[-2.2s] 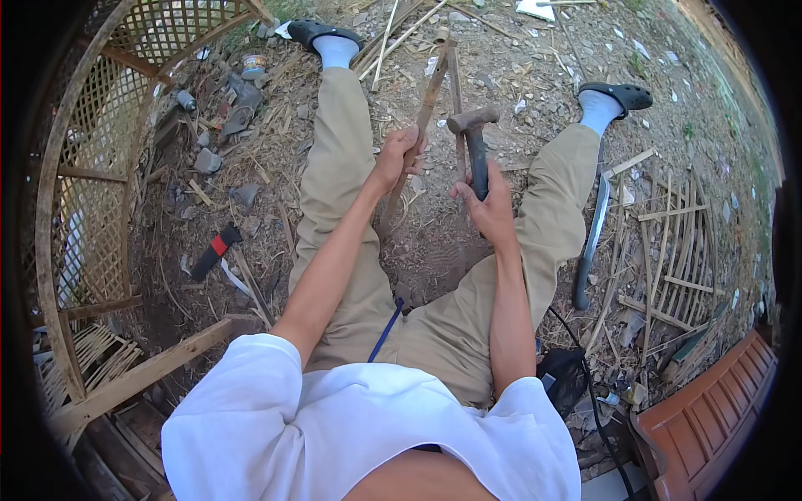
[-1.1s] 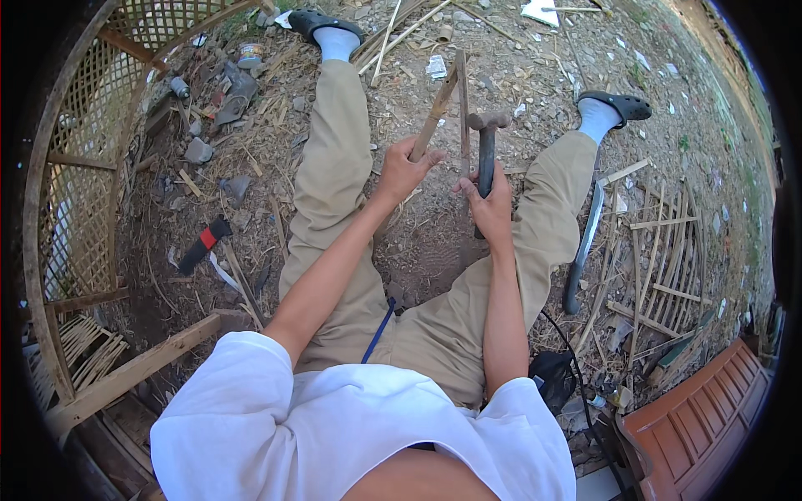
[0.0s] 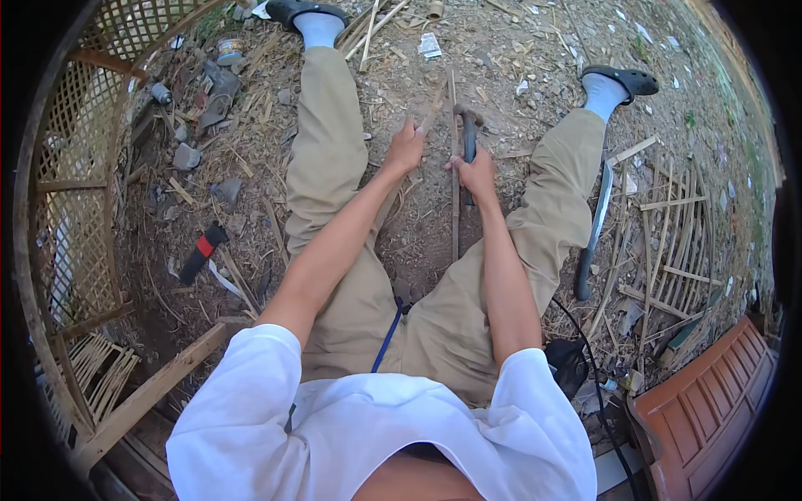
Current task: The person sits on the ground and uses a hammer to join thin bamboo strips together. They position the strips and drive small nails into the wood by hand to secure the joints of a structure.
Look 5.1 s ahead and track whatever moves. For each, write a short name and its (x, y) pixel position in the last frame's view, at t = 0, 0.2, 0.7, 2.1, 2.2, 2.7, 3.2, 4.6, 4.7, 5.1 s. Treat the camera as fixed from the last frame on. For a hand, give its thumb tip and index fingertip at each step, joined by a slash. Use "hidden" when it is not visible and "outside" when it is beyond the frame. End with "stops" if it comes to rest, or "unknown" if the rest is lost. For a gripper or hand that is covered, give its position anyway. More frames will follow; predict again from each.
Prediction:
hammer with dark handle: (470, 140) (468, 143) (482, 133) (589, 108) (607, 105) (458, 143) (450, 151) (486, 162) (494, 156) (512, 133)
left hand: (422, 127)/(419, 135) (427, 130)/(422, 131) (419, 131)/(419, 120) (350, 185)/(346, 179) (354, 185)/(352, 181) (374, 150)/(370, 147) (417, 116)/(413, 110) (426, 106)/(429, 103) stops
right hand: (454, 157)/(462, 155) (458, 160)/(466, 158) (472, 152)/(483, 143) (699, 104)/(690, 94) (659, 119)/(650, 98) (455, 173)/(466, 169) (456, 178)/(461, 171) (487, 192)/(498, 187) (492, 187)/(503, 182) (480, 133)/(485, 118)

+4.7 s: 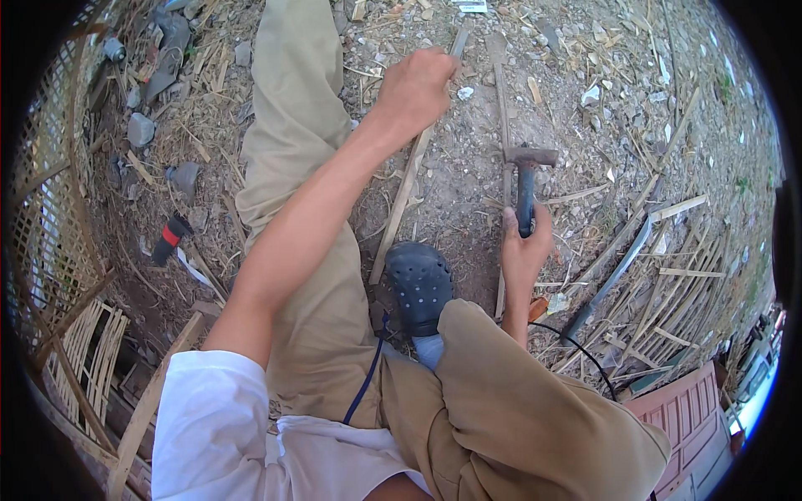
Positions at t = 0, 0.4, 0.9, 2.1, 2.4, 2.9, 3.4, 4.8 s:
hammer with dark handle: (526, 194) (573, 216) stops
thin pale bamboo strip: (508, 182) (508, 182) (508, 182) (508, 182) (508, 182) (508, 182) (508, 182) (533, 206)
small grey stone: (496, 45) (496, 45) (496, 45) (483, 65) (543, 34) hidden hidden hidden
left hand: (444, 80)/(449, 75) (444, 86)/(452, 78) (434, 66)/(434, 57) (433, 67)/(437, 60) (431, 66)/(432, 59) (431, 57)/(438, 58) (430, 64)/(435, 62) (429, 57)/(433, 61)
right hand: (510, 212)/(526, 206) (516, 141)/(529, 122) (493, 90)/(491, 75) (481, 76)/(480, 51) (550, 35)/(551, 25) (466, 95)/(464, 70) (482, 95)/(481, 84) (527, 215)/(529, 202)

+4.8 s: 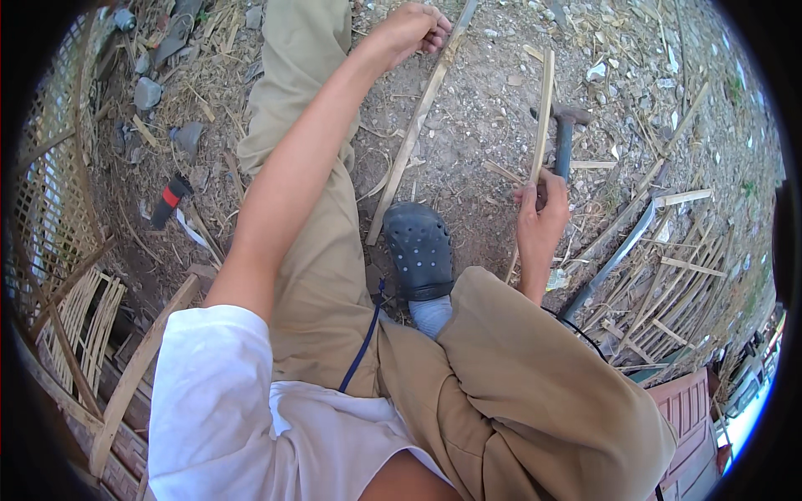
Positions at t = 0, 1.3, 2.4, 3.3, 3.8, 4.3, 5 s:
wide brown bamboo strip: (419, 120) (411, 134) (371, 96) (405, 111) (398, 101) (394, 95) (393, 91)
thin pale bamboo strip: (538, 163) (507, 151) (550, 151) (506, 151) (494, 125) (532, 63) (512, 51)
left hand: (444, 28)/(448, 33) (461, 87)/(443, 71) (394, 62)/(378, 59) (440, 70)/(416, 66) (429, 58)/(408, 57) (420, 48)/(397, 53) (427, 45)/(396, 53)
right hand: (532, 186)/(534, 174) (506, 152)/(512, 135) (544, 147)/(547, 139) (502, 141)/(502, 130) (493, 126)/(494, 111) (532, 91)/(536, 81) (526, 111)/(529, 104)

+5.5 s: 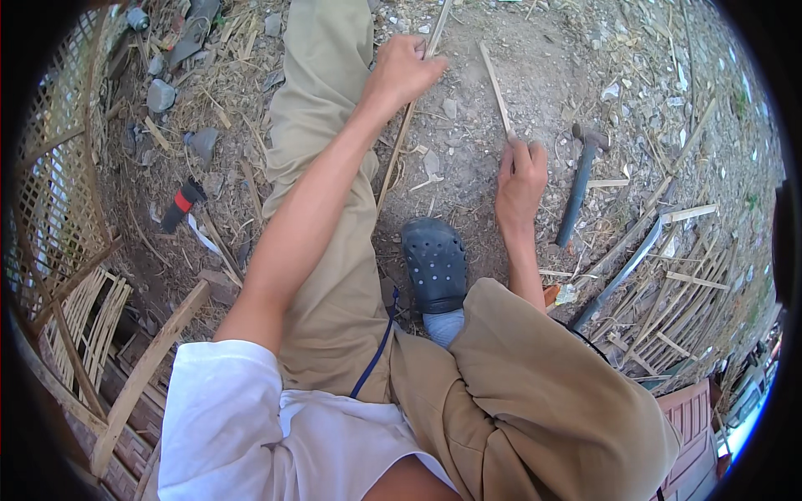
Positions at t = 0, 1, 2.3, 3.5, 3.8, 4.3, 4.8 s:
wide brown bamboo strip: (411, 108) (420, 125) (442, 156) (357, 106) (359, 98) (378, 91) (364, 99)
thin pale bamboo strip: (510, 138) (579, 148) (529, 185) (495, 207) (504, 184) (538, 182) (549, 172)
left hand: (443, 61)/(412, 68) (456, 80)/(432, 81) (453, 128)/(457, 107) (373, 96)/(361, 90) (375, 87)/(364, 88) (392, 79)/(383, 81) (384, 85)/(372, 92)
right hand: (513, 150)/(514, 137) (575, 153)/(581, 144) (525, 183)/(537, 170) (495, 215)/(499, 198) (505, 204)/(505, 187) (536, 202)/(535, 183) (547, 197)/(544, 173)

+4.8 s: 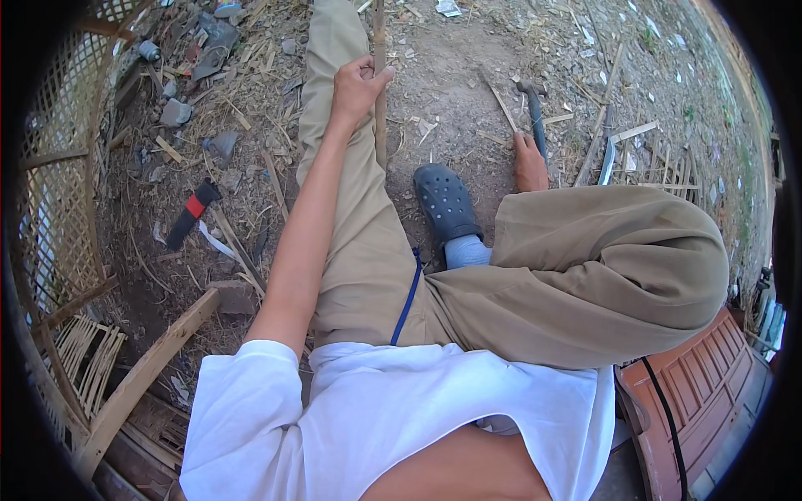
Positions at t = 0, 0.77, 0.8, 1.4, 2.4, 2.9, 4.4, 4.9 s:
wide brown bamboo strip: (380, 80) (393, 77) (393, 78) (400, 76) (401, 81) (387, 80) (416, 98) (427, 130)
thin pale bamboo strip: (518, 133) (531, 111) (523, 114) (601, 107) (560, 70) (530, 62) (574, 118) (487, 134)
left hand: (394, 68)/(384, 76) (401, 72)/(392, 76) (404, 73)/(394, 76) (410, 72)/(398, 75) (410, 77)/(397, 82) (396, 78)/(384, 81) (425, 94)/(411, 90) (441, 125)/(425, 118)
right hand: (522, 152)/(515, 136) (538, 127)/(535, 115) (535, 128)/(531, 113) (599, 120)/(599, 111) (561, 87)/(560, 74) (534, 80)/(532, 66) (573, 127)/(576, 125) (485, 138)/(488, 126)

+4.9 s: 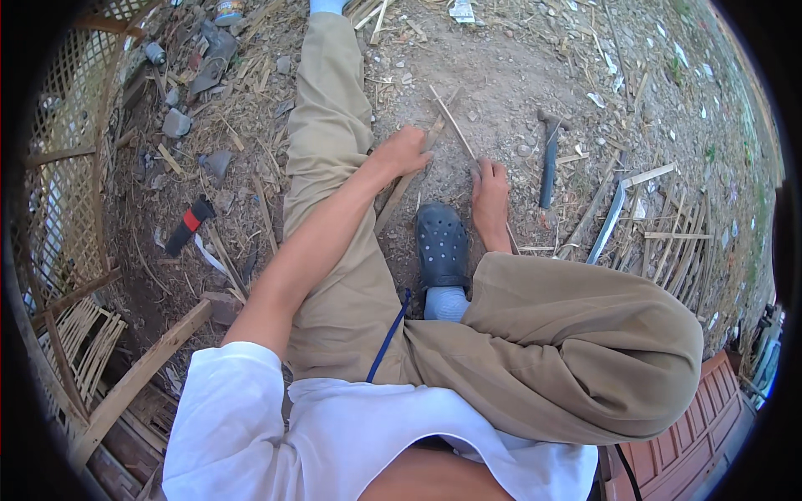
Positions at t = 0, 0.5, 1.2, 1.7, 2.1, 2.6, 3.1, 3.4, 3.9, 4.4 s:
wide brown bamboo strip: (417, 159) (405, 167) (408, 165) (408, 173) stops
thin pale bamboo strip: (479, 169) (478, 178) (482, 182) (470, 176) (474, 189) (473, 193) (470, 184) stops
left hand: (432, 155)/(416, 145) (420, 141)/(399, 139) (429, 104)/(429, 93) (441, 115)/(430, 106) (439, 126)/(427, 124) (436, 128)/(421, 128) (434, 123)/(420, 125) (433, 122)/(419, 126) (432, 104)/(427, 104) (420, 100)/(428, 97)
right hand: (476, 173)/(481, 160) (477, 180)/(481, 170) (482, 189)/(487, 182) (472, 192)/(477, 183) (471, 196)/(477, 188) (471, 201)/(476, 194) (471, 197)/(476, 190) stops

